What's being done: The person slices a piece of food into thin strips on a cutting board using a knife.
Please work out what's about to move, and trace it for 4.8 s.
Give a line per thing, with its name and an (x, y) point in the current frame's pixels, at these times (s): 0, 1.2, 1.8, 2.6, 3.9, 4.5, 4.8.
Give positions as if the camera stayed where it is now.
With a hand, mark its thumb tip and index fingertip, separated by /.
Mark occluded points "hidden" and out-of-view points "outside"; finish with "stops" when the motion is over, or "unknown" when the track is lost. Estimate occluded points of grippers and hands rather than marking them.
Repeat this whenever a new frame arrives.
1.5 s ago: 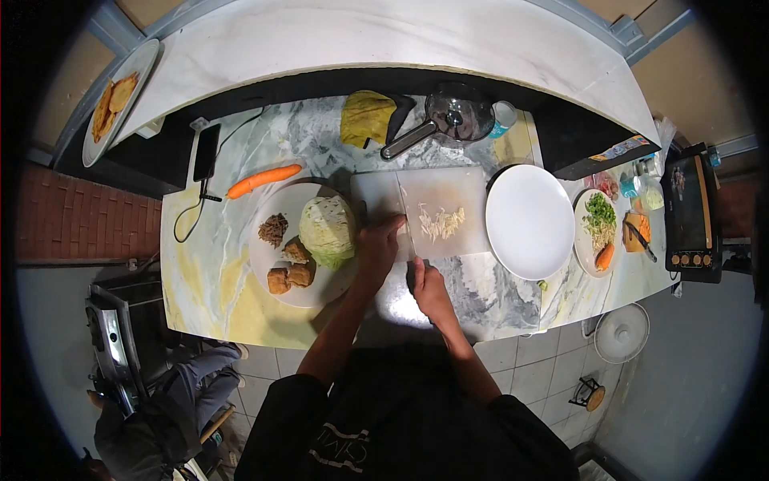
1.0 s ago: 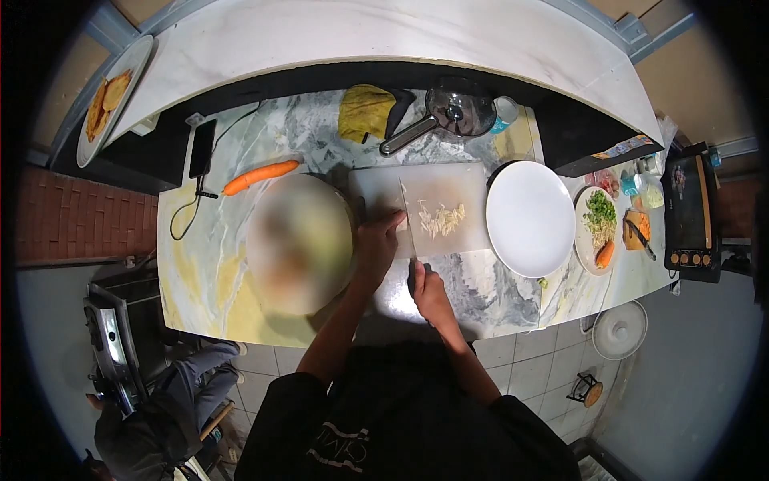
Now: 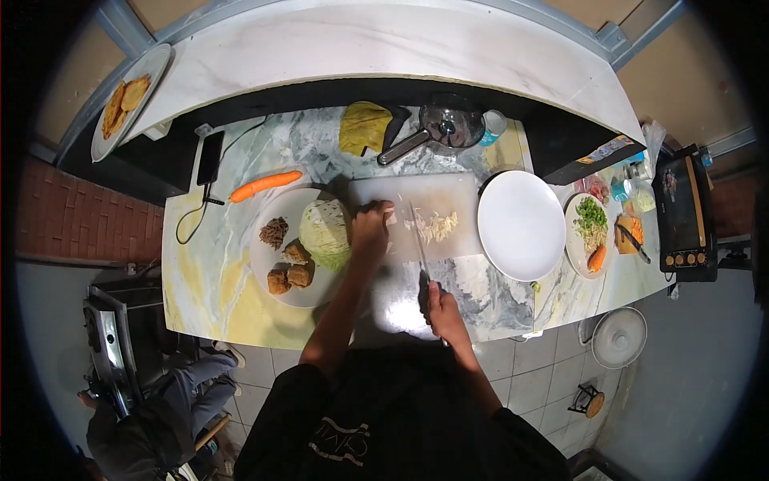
kitchen knife with black handle: (424, 265) hidden (444, 259) (434, 259) (420, 260) stops
left hand: (387, 214)/(392, 207) (413, 220)/(413, 220) (417, 201)/(418, 195) (407, 239)/(404, 234) (404, 241)/(408, 233) (406, 247)/(407, 239) (406, 245)/(405, 240)

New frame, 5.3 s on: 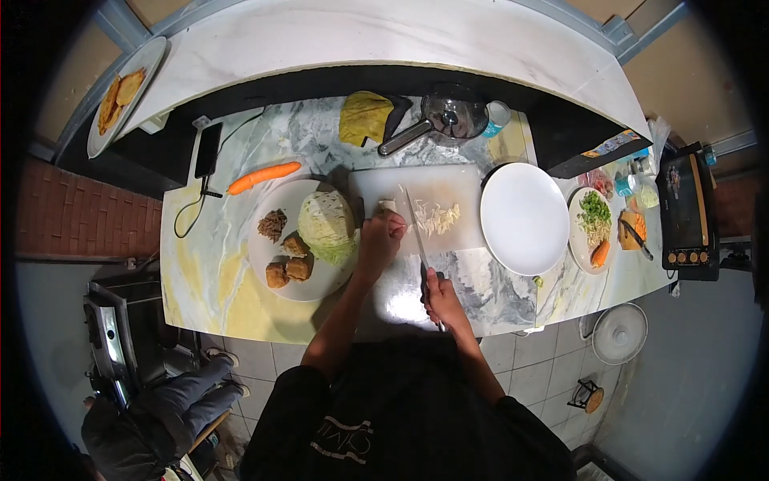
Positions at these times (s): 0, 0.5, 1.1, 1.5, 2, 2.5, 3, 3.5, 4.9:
kitchen knife with black handle: (422, 251) (419, 250) (419, 251) (418, 250) (426, 252) (425, 253) (419, 255) (432, 250) (407, 237)
pale chunk of food: (387, 206) (387, 206) (387, 206) (387, 206) (387, 206) (387, 206) (388, 210) (391, 211) (396, 221)
left hand: (403, 228)/(403, 226) (400, 229)/(398, 226) (405, 224)/(403, 220) (397, 226)/(398, 224) (384, 233)/(386, 227) (378, 236)/(384, 228) (391, 211)/(394, 197) (390, 211)/(394, 200) (392, 214)/(399, 211)
right hand: (431, 268)/(430, 298) (428, 270)/(429, 300) (430, 268)/(431, 292) (429, 269)/(429, 294) (436, 268)/(434, 297) (433, 269)/(431, 300) (430, 273)/(431, 302) (442, 262)/(441, 297) (415, 252)/(415, 278)

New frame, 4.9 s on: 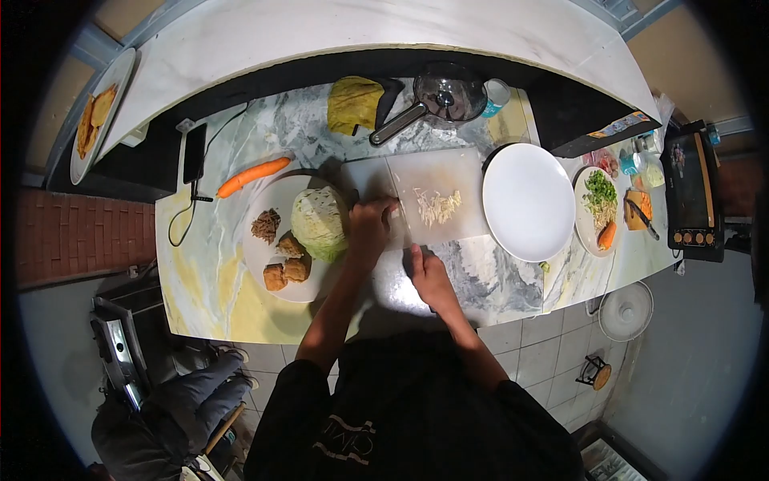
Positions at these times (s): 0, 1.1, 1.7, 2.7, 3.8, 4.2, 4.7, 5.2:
kitchen knife with black handle: (406, 228) (405, 224) (405, 220) (405, 224) (430, 230) (423, 240) stops
pale chunk of food: (394, 213) (395, 213) (395, 212) (385, 196) hidden hidden (378, 194) (378, 194)
left hand: (389, 207)/(397, 203) (392, 206)/(397, 203) (391, 209)/(395, 204) (382, 196)/(388, 184) (395, 210)/(397, 204) (399, 210)/(399, 199) (401, 222)/(404, 214) (404, 221)/(403, 214)
right hand: (415, 245)/(417, 270) (412, 243)/(414, 264) (409, 235)/(415, 255) (414, 245)/(416, 260) (440, 249)/(439, 280) (432, 257)/(434, 287) stops

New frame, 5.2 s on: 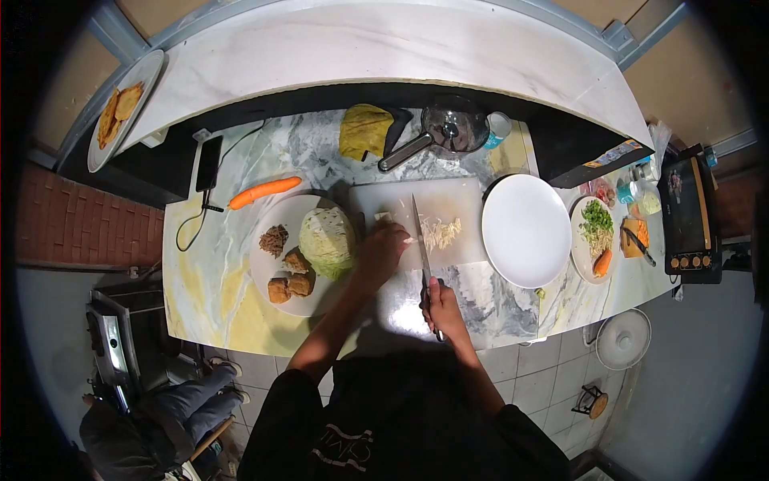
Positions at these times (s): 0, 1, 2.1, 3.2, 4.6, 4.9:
thin pale slice of food: (408, 239) (405, 241) (403, 243) (390, 255) (407, 240) (406, 236)
left hand: (406, 245)/(406, 238) (402, 247)/(401, 241) (402, 246)/(405, 234) (382, 256)/(383, 250) (411, 239)/(411, 237) (409, 236)/(411, 229)
right hand: (434, 277)/(428, 306) (423, 278)/(422, 291) (425, 271)/(425, 286) (423, 272)/(421, 289) (443, 274)/(433, 298) (438, 274)/(430, 295)

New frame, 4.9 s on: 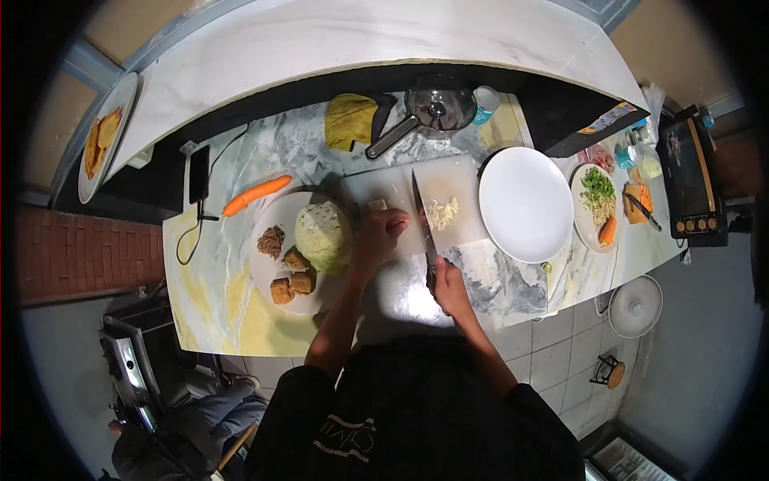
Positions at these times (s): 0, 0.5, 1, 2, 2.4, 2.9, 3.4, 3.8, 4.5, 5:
left hand: (405, 222)/(407, 215) (401, 227)/(405, 219) (399, 227)/(403, 217) (405, 225)/(403, 222) (405, 220)/(403, 218) (399, 225)/(402, 219) (399, 228)/(402, 223) (406, 226)/(400, 233) stops

